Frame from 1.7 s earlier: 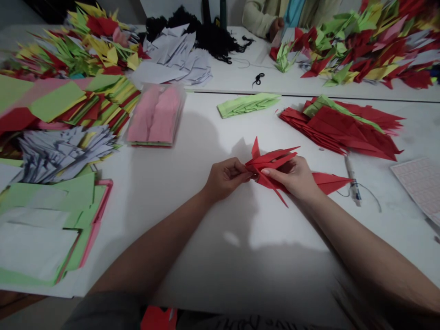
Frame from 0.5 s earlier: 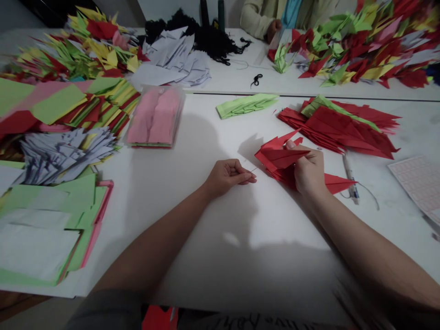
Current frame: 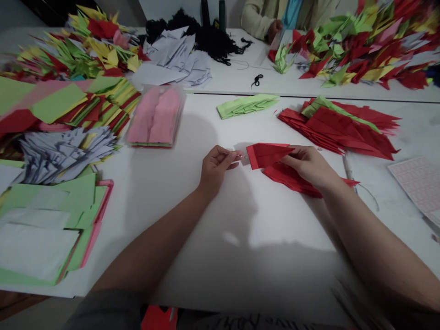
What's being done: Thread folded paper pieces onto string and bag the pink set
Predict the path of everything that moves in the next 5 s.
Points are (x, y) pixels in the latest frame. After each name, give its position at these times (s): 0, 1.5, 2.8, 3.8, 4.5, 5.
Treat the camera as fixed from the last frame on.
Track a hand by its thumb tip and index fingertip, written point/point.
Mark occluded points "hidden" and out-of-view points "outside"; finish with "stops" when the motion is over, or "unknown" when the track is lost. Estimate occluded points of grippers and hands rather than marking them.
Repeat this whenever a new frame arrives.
folded red paper crane: (267, 155) (263, 165) (250, 162) (235, 160) stops
strand of folded red paper pieces: (300, 182) (300, 182) (300, 182) (284, 188) (279, 209) (279, 209)
black string with needle: (242, 156) (244, 157) (224, 149) (221, 145) stops
left hand: (235, 153)/(230, 158) (233, 150)/(226, 157) (239, 155)/(238, 160) (227, 147)/(226, 149) stops
right hand: (276, 156)/(279, 164) (270, 166)/(276, 173) (261, 175)/(260, 175) (298, 195)/(290, 176) (281, 177)/(274, 163) (262, 195)/(253, 183)

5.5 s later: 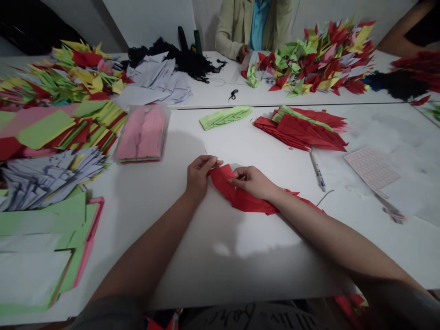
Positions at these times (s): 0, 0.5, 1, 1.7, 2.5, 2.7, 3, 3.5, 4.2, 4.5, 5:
folded red paper crane: (223, 181) (226, 187) (227, 194) (227, 188) (227, 187) (226, 188) (226, 187) (227, 189) stops
black string with needle: (208, 158) (222, 165) (229, 169) (226, 165) (227, 168) stops
left hand: (216, 159)/(216, 160) (227, 168)/(223, 161) (232, 174)/(231, 173) (229, 172)/(229, 165) (227, 169)/(226, 170) (227, 169)/(226, 171) (226, 168)/(227, 168) (227, 170)/(227, 172) stops
right hand: (229, 182)/(236, 187) (228, 167)/(224, 163) (231, 163)/(232, 166) (230, 166)/(229, 167) (229, 169)/(230, 170) (230, 169)/(226, 166) (230, 170)/(224, 167) (233, 171)/(227, 171) stops

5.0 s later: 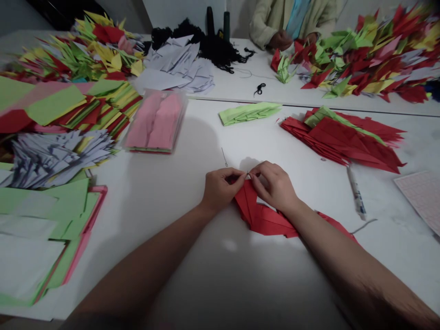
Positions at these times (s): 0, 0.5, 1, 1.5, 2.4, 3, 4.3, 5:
right hand: (254, 178)/(251, 178) (254, 177)/(252, 178) (256, 173)/(250, 169) (258, 172)/(254, 173) stops

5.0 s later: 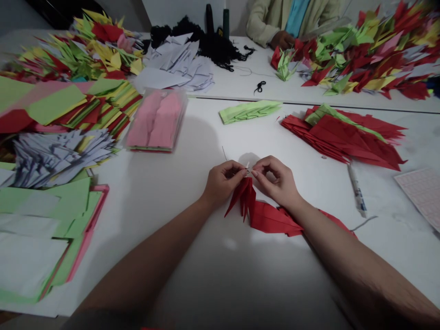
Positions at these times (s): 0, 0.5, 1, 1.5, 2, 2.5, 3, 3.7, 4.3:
folded red paper crane: (244, 195) (244, 195) (244, 196) (243, 196) (244, 196) (244, 196) (245, 196) (245, 200) (242, 205)

